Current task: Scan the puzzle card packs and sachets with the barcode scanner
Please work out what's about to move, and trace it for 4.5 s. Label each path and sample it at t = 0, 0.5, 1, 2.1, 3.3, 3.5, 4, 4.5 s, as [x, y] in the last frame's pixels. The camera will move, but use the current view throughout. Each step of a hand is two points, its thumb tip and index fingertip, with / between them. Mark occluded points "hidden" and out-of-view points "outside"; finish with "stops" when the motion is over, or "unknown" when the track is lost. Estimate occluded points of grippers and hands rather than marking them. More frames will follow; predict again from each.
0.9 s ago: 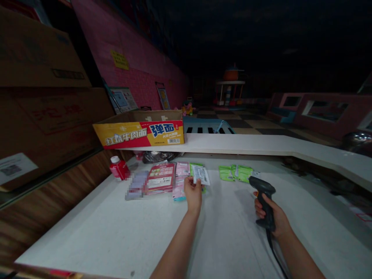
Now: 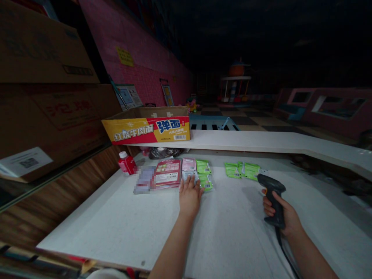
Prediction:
black barcode scanner: [274, 198] [273, 196] [273, 194] [265, 197] [274, 195] stops
green sachet: [232, 170] [232, 170] [232, 167] [226, 167] [232, 169] [220, 166] [190, 162] [191, 164]
left hand: [202, 189]/[201, 182] [213, 183]/[214, 176] [232, 171]/[227, 168] [221, 174]/[224, 176] [225, 175]/[228, 179] [216, 173]/[218, 174] [189, 165]/[189, 163] [202, 173]/[200, 169]
right hand: [270, 193]/[264, 193] [270, 191]/[264, 191] [269, 187]/[263, 189] [258, 195]/[253, 192] [265, 190]/[265, 192] stops

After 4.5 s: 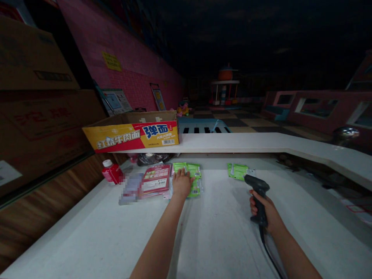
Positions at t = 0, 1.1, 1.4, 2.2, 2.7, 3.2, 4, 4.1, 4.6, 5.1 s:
black barcode scanner: [259, 197] [273, 193] [273, 193] [263, 194] [254, 200] [256, 199] stops
green sachet: [240, 171] [241, 168] [241, 168] [220, 170] [216, 170] [217, 170] [194, 173] [188, 176] stops
left hand: [192, 178]/[190, 173] [240, 173]/[236, 169] [244, 175]/[233, 168] [217, 177]/[217, 177] [214, 177]/[214, 177] [214, 178]/[214, 178] [192, 178]/[192, 176] [187, 179]/[187, 177] [200, 191]/[198, 180] [202, 192]/[195, 182]
right hand: [252, 191]/[251, 193] [265, 185]/[268, 190] [266, 184]/[268, 190] [255, 188]/[254, 187] [246, 198]/[245, 197] [249, 196]/[246, 196] [251, 191]/[249, 193] stops

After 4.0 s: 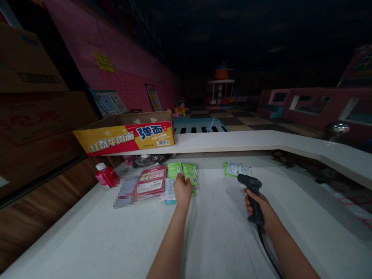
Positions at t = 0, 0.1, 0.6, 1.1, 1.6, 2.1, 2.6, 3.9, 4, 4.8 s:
black barcode scanner: [253, 196] [253, 195] [253, 195] [253, 195] [261, 194] [264, 191] [263, 192] [259, 206] [259, 205] [255, 194]
green sachet: [189, 174] [184, 176] [185, 177] [184, 178] [188, 183] stops
silver sachet: [234, 168] [234, 168] [234, 168] [234, 168] [234, 168] [235, 166] [231, 167] [222, 179] [221, 178] [221, 181]
left hand: [188, 179]/[187, 177] [183, 180]/[183, 178] [196, 191]/[194, 180] [198, 192]/[191, 182] [219, 187]/[218, 180] [233, 169]/[226, 166] [230, 174]/[225, 171] [212, 178]/[214, 175] [212, 178]/[214, 175] [213, 181]/[214, 179]
right hand: [245, 190]/[244, 192] [245, 190]/[245, 192] [246, 190]/[245, 191] [246, 190]/[245, 191] [255, 184]/[253, 188] [259, 181]/[258, 186] [256, 183]/[258, 188] [252, 211]/[251, 208] [252, 209]/[251, 207] [250, 190]/[245, 188]

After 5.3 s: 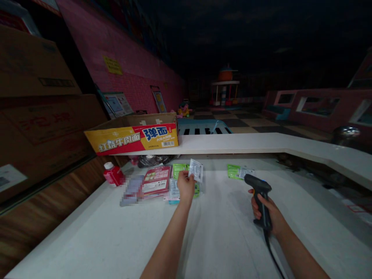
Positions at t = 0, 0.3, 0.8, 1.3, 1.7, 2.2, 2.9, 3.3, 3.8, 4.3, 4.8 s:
black barcode scanner: [262, 198] [261, 198] [261, 198] [267, 197] [276, 195] [274, 194] [273, 196] [268, 196] [257, 201] stops
silver sachet: [196, 170] [181, 174] stops
silver sachet: [247, 173] [247, 173] [247, 173] [247, 173] [247, 173] [239, 173] [232, 177] [221, 175] stops
left hand: [192, 175]/[190, 173] [176, 178]/[175, 175] [194, 185]/[189, 178] [215, 182]/[212, 173] [245, 181]/[242, 174] [241, 179]/[239, 174] [230, 182]/[232, 175] [218, 181]/[217, 173] [215, 179]/[212, 173] [212, 182]/[212, 173] [212, 182]/[212, 173]
right hand: [256, 194]/[251, 192] [257, 195]/[251, 193] [257, 194]/[251, 192] [261, 192]/[256, 191] [271, 188]/[268, 189] [269, 187]/[265, 189] [268, 189]/[265, 189] [262, 192]/[257, 190] [252, 204]/[246, 198] [250, 207]/[245, 203] [250, 207]/[247, 204]

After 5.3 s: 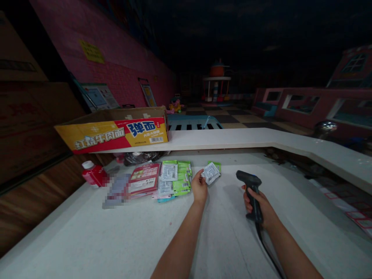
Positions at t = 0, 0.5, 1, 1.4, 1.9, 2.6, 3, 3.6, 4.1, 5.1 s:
silver sachet: [210, 173] [186, 167] [168, 172] [170, 171] [174, 171] stops
green sachet: [218, 166] [218, 166] [218, 166] [218, 166] [217, 167] [212, 168] [209, 168] [208, 167] [208, 168] [164, 172]
left hand: [204, 179]/[204, 170] [182, 176]/[183, 169] [172, 181]/[169, 173] [185, 181]/[181, 173] [213, 174]/[211, 171] [208, 176]/[206, 173] [204, 176]/[203, 175] [204, 177]/[203, 175] [205, 176]/[203, 175] [162, 178]/[161, 174]
right hand: [247, 188]/[243, 188] [247, 188]/[244, 189] [247, 189]/[244, 189] [247, 189]/[244, 189] [246, 187]/[243, 188] [246, 186]/[242, 186] [243, 192]/[238, 189] [240, 197]/[238, 196] [241, 194]/[238, 192] [244, 192]/[241, 192]

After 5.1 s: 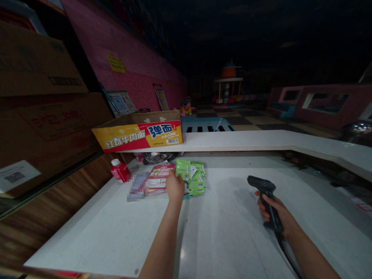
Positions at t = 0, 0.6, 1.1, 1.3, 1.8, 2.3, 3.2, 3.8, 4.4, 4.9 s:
black barcode scanner: [267, 199] [266, 199] [267, 199] [266, 199] [266, 199] [263, 198] [264, 199] [270, 196] [277, 192] [271, 194]
green sachet: [183, 170] [183, 168] [182, 169] [182, 170] [196, 164] [218, 171] [221, 173] [227, 179] [237, 170] [239, 172]
left hand: [178, 176]/[177, 172] [191, 182]/[192, 173] [185, 178]/[177, 172] [183, 179]/[174, 171] [192, 175]/[192, 173] [218, 178]/[217, 178] [219, 179]/[218, 178] [229, 186]/[229, 188] [243, 185]/[243, 177] [224, 179]/[225, 173]
right hand: [261, 194]/[256, 194] [261, 194]/[256, 194] [261, 194]/[256, 195] [261, 195]/[257, 195] [260, 194]/[255, 193] [257, 196]/[252, 194] [258, 197]/[255, 195] [264, 190]/[260, 190] [271, 186]/[267, 187] [264, 189]/[261, 189]

